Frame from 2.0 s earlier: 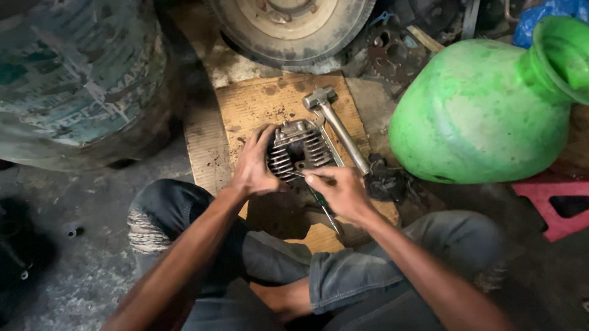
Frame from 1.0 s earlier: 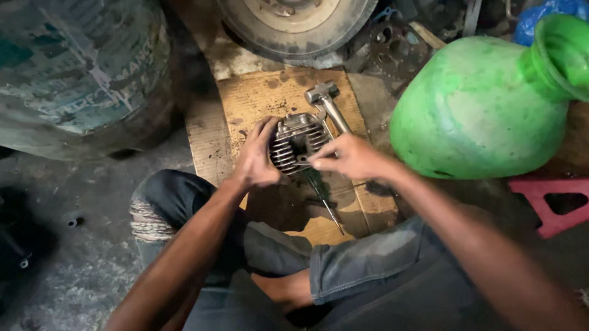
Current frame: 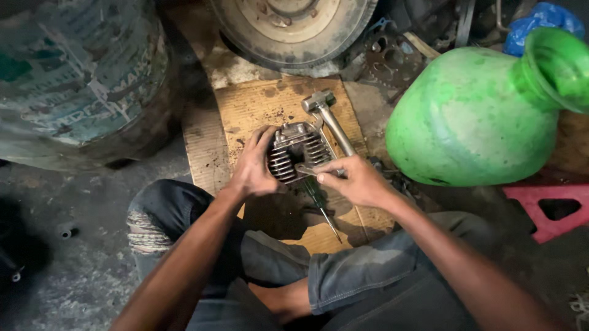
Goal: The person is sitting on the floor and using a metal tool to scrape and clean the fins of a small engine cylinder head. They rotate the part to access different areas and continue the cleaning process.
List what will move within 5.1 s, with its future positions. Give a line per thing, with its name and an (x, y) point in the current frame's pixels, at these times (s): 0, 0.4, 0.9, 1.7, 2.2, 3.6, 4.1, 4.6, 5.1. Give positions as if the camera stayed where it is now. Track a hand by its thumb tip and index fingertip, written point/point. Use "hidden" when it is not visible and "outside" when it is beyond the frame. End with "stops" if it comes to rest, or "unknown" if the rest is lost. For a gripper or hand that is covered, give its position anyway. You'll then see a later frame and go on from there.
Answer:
finned metal cylinder head: (298, 152) (297, 151) (296, 150) (290, 158) (294, 156) (296, 150) (303, 138) (296, 144) (297, 152)
flat metal scraper blade: (310, 171) (301, 159) (305, 150) (294, 146) (288, 144) (298, 156) (300, 158) (301, 159) (303, 161)
right hand: (319, 182)/(315, 176) (311, 168)/(308, 160) (308, 160)/(305, 153) (298, 147)/(301, 147) (299, 154)/(298, 156) (302, 159)/(299, 152) (287, 176)/(292, 185) (293, 154)/(294, 150) (310, 167)/(306, 162)

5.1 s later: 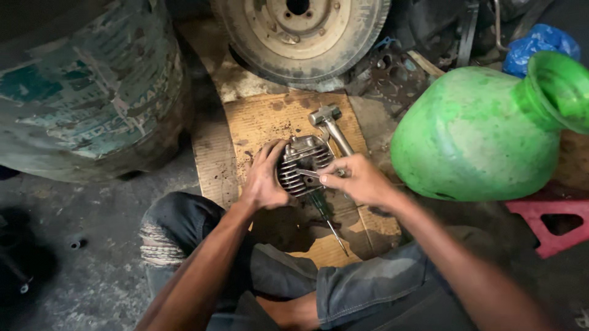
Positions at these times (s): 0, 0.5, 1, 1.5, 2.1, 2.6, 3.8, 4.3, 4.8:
finned metal cylinder head: (305, 165) (301, 162) (305, 164) (302, 164) (303, 165) (312, 105) (290, 151) (304, 158) (303, 162)
flat metal scraper blade: (311, 174) (305, 169) (316, 179) (325, 166) (340, 180) (366, 81) (326, 113) (346, 136) (343, 140)
left hand: (289, 197)/(283, 138) (292, 198)/(284, 138) (291, 195)/(284, 138) (293, 206)/(275, 138) (264, 141)/(283, 172) (269, 97)/(260, 102) (244, 129)/(241, 137) (256, 140)/(264, 152) (252, 144)/(260, 161)
right hand: (318, 180)/(314, 175) (309, 177)/(309, 171) (323, 180)/(321, 175) (323, 183)/(319, 166) (332, 148)/(326, 169) (348, 110)/(328, 106) (326, 113)/(316, 110) (335, 132)/(325, 141) (342, 137)/(329, 140)

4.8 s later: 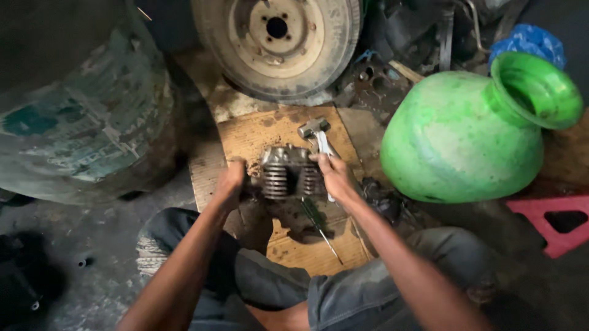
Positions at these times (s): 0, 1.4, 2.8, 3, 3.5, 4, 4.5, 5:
flat metal scraper blade: (325, 149) (315, 193) hidden (315, 189) (315, 186) (315, 182) (316, 180) (313, 184)
left hand: (240, 157)/(250, 173) (262, 157)/(254, 162) (282, 161)/(262, 162) (283, 160)/(261, 161) (282, 162)/(258, 162) (284, 164)/(259, 165) (274, 162)/(257, 169) (276, 163)/(255, 167)
right hand: (323, 146)/(312, 149) (318, 200)/(319, 186) (323, 184)/(325, 185) (332, 194)/(329, 187) (328, 185)/(327, 185) (332, 201)/(329, 195) (318, 190)/(317, 180) (328, 189)/(329, 187)

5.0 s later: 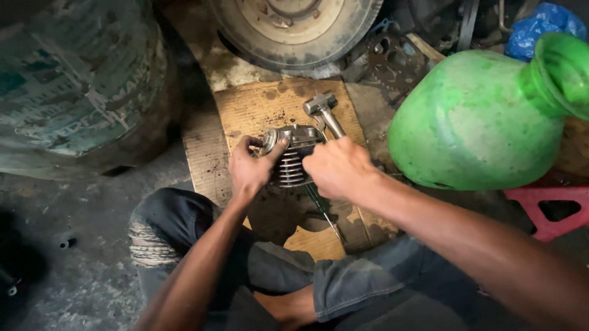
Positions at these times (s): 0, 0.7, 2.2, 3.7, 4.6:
flat metal scraper blade: (322, 168) (317, 174) (303, 156) (310, 153) (309, 154)
left hand: (283, 144)/(258, 146) (278, 144)/(258, 151) (267, 144)/(253, 146) stops
right hand: (338, 174)/(339, 171) (323, 185)/(324, 181) (308, 168)/(309, 164) (312, 142)/(313, 140) (323, 156)/(317, 151)

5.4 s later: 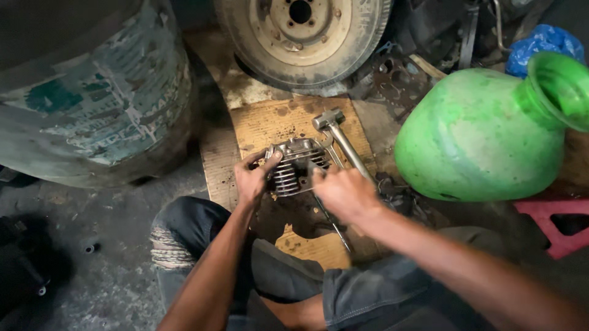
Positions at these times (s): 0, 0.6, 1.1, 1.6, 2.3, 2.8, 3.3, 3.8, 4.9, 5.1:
flat metal scraper blade: (315, 170) (312, 169) (309, 167) (303, 165) (299, 164) (299, 159) (318, 157) hidden (301, 163) (307, 158)
left hand: (279, 157)/(270, 152) (278, 155)/(266, 150) (279, 156)/(267, 150) (280, 156)/(268, 152) (275, 155)/(266, 151) (277, 157)/(267, 153) (271, 153)/(267, 152) stops
right hand: (331, 187)/(318, 176) (321, 178)/(311, 167) (320, 175)/(318, 167) (308, 159)/(307, 154) (302, 164)/(303, 160) (304, 168)/(303, 164) (323, 160)/(318, 154) (296, 166)/(292, 163) (308, 172)/(307, 167) (311, 171)/(310, 166)

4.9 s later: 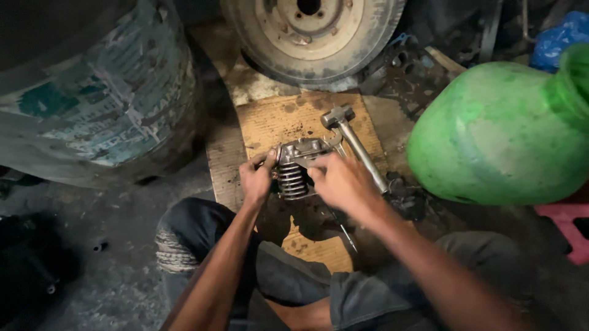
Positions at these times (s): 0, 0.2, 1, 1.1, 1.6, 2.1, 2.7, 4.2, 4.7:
flat metal scraper blade: (305, 163) (311, 157) (306, 163) (305, 161) (317, 159) (322, 148) (323, 156) (316, 155) (312, 162)
right hand: (311, 173)/(311, 167) (315, 171)/(314, 166) (316, 168)/(314, 158) (315, 167)/(313, 156) (321, 166)/(321, 158) (326, 154)/(330, 155) (325, 158)/(325, 156) (317, 173)/(320, 168) (315, 166)/(317, 154)

